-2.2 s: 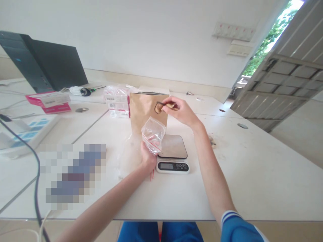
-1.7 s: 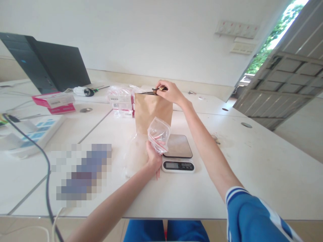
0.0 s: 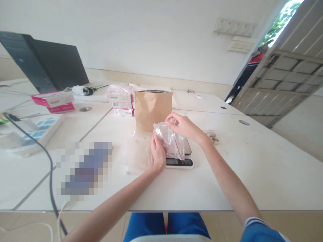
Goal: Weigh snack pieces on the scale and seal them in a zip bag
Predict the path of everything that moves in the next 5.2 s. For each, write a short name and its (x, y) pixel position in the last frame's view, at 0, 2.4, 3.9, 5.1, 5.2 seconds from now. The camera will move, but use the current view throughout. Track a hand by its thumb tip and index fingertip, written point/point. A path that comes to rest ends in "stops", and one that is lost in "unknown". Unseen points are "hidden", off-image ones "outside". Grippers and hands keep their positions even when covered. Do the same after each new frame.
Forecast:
clear zip bag with red seal: (170, 141) (141, 157) stops
clear zip bag with red seal: (211, 138) hidden (167, 157) (157, 122) (155, 125)

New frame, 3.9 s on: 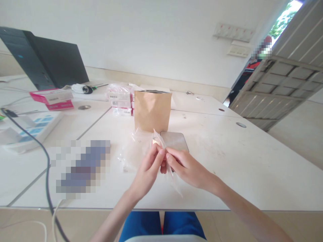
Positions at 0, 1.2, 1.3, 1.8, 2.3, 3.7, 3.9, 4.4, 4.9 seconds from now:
clear zip bag with red seal: (164, 156) (155, 121) (153, 124) (149, 131) stops
bunch of tan snack slices: hidden hidden hidden hidden hidden (163, 105) (167, 79) (157, 88) (164, 88)
left hand: (165, 149)/(164, 161) (140, 124)/(151, 118) (138, 123)/(149, 120) (142, 128)/(153, 125) (141, 130)/(151, 128) (137, 134)/(145, 130) (137, 134)/(144, 131) stops
right hand: (163, 156)/(166, 168) (163, 107)/(172, 115) (161, 112)/(167, 113) (147, 132)/(147, 127) (151, 130)/(151, 127) (160, 104)/(159, 97) (164, 80)/(162, 70) (156, 91)/(151, 84) (161, 89)/(159, 81)

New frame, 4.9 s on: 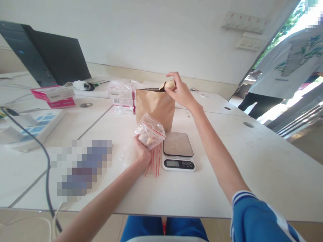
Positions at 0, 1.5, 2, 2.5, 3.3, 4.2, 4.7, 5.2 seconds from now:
clear zip bag with red seal: (150, 132) (149, 133) (150, 133) (153, 134) (160, 136) (147, 150) (149, 152) (153, 153)
bunch of tan snack slices: (148, 141) (152, 133) (164, 82) (159, 86) hidden hidden hidden hidden
right hand: (165, 87)/(163, 78) (156, 136)/(151, 135) (166, 88)/(161, 77) (158, 88)/(155, 84) (162, 123)/(166, 118) (159, 150)/(161, 148) (173, 146)/(168, 142) (201, 139)/(198, 142)

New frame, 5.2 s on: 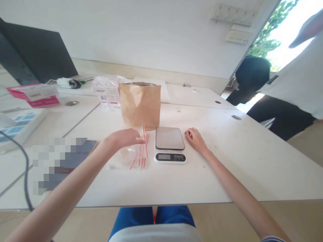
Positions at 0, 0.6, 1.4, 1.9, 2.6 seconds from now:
pale dark-edged snack slices: hidden hidden (170, 100) (171, 133) (170, 133)
left hand: (146, 138)/(135, 140) (152, 84)/(154, 86) (172, 96)/(173, 95) (168, 131)/(173, 131) (146, 79)/(148, 79)

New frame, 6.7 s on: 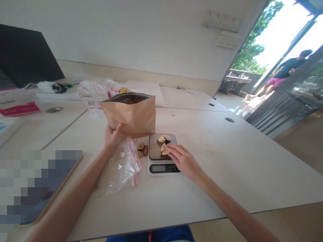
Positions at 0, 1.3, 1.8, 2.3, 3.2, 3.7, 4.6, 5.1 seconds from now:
clear zip bag with red seal: (123, 165) (123, 165) (123, 165) (123, 165) (128, 164) (123, 159) (135, 152) (136, 154)
pale dark-edged snack slices: (165, 149) (167, 151) (168, 151) (168, 151) (168, 151) (168, 151) (170, 149) (131, 166)
left hand: (120, 123)/(119, 120) (108, 117)/(109, 119) (131, 167)/(133, 153) (131, 167)/(130, 152) (130, 174)/(131, 153) (108, 163)/(109, 160) (119, 154)/(118, 149) (125, 158)/(122, 140)
right hand: (170, 153)/(163, 147) (169, 156)/(163, 148) (195, 169)/(190, 163) (195, 168)/(189, 163) (131, 167)/(130, 168) (144, 156)/(151, 162) (170, 152)/(168, 150) (156, 137)/(151, 135)

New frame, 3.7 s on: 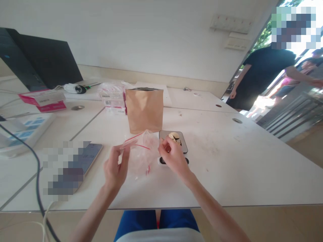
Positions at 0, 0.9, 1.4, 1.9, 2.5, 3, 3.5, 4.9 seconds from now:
clear zip bag with red seal: (137, 150) (147, 145) (147, 148) (148, 148) (149, 150) (139, 148) hidden (142, 159)
pale dark-edged snack slices: (175, 137) (175, 137) (175, 137) (175, 137) (175, 137) (175, 137) (175, 137) (151, 136)
pale dark-edged snack slices: (178, 144) (179, 142) (145, 155) (147, 157) (149, 153) (141, 150) hidden (144, 159)
brown snack slices: (166, 143) (166, 143) (166, 143) (169, 143) (163, 136) (159, 129) (155, 119) hidden
left hand: (129, 149)/(129, 148) (136, 144)/(134, 141) (140, 148)/(137, 134) (137, 151)/(134, 137) (137, 148)/(135, 136) (124, 148)/(119, 139) unknown
right hand: (157, 147)/(163, 152) (179, 146)/(177, 144) (168, 131)/(163, 129) (167, 144)/(165, 142) (165, 128)/(161, 129) (150, 142)/(147, 137) (159, 112)/(156, 111) (153, 146)/(143, 140)

